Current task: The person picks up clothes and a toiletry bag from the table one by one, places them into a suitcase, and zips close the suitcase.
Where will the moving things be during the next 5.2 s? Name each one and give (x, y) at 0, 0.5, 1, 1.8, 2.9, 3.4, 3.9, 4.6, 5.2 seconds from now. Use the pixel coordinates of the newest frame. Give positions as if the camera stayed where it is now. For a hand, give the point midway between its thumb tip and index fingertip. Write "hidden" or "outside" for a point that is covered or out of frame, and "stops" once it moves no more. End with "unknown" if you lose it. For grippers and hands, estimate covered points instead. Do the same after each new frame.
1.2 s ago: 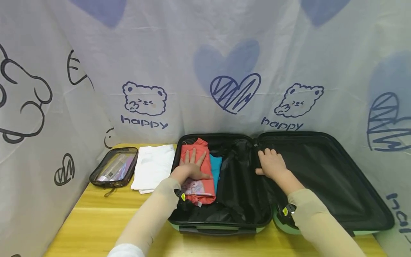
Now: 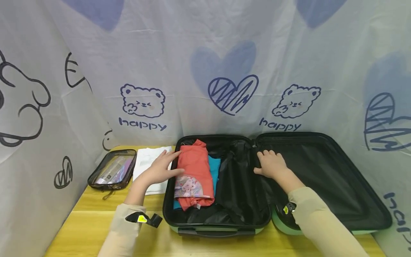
folded white garment: (152, 166) (152, 166) (152, 166) (152, 166) (154, 167) (155, 169) (152, 171) (148, 164) (145, 153)
left hand: (182, 158) (156, 156) (148, 158) (154, 159) (155, 158) (156, 159) (151, 157) (141, 151) (137, 141)

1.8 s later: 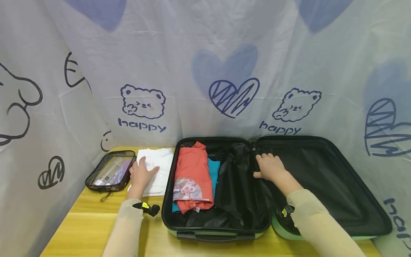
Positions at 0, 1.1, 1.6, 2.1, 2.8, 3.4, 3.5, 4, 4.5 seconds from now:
folded white garment: (154, 172) (155, 170) (155, 172) (153, 174) (148, 168) (146, 158) (146, 157) (152, 153) (170, 150)
left hand: (153, 160) (154, 159) (155, 161) (150, 158) (140, 152) (137, 143) (137, 142) (142, 136) (160, 132)

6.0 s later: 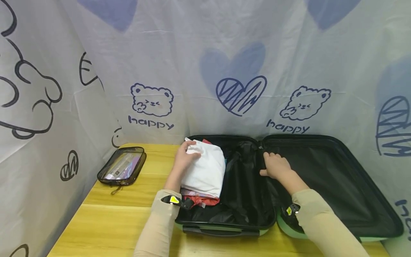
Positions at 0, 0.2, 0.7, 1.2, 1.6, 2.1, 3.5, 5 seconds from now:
left hand: (197, 148) (198, 153) (197, 159) (200, 149) (210, 151) unknown

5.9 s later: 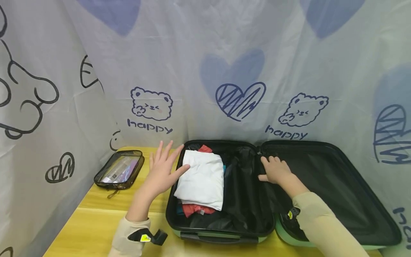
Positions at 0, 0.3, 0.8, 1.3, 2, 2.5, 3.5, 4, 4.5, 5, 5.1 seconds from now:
left hand: (186, 154) (165, 161) (140, 169) (132, 166) (120, 161) (118, 159) (120, 162) stops

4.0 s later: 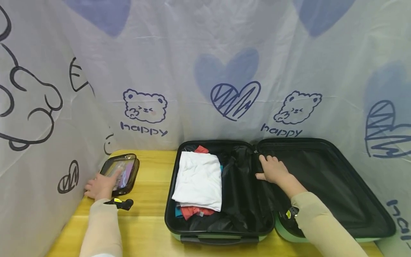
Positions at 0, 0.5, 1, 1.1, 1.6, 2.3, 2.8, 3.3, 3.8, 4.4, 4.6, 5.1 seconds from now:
clear toiletry bag: (118, 175) (118, 174) (117, 176) (117, 175) (120, 175) (121, 171) (126, 160) (140, 149) (167, 138) (192, 139) (203, 141) (216, 152)
left hand: (113, 170) (112, 170) (113, 170) (113, 170) (117, 165) (118, 163) (123, 153) (135, 143) (160, 133) (184, 132) (194, 133) (206, 141)

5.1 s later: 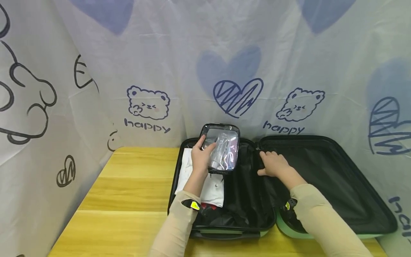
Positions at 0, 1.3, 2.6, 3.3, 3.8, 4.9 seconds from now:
clear toiletry bag: (219, 148) (234, 171) (240, 177) stops
left hand: (209, 138) (223, 160) (235, 169) (235, 170) (233, 166) (185, 169)

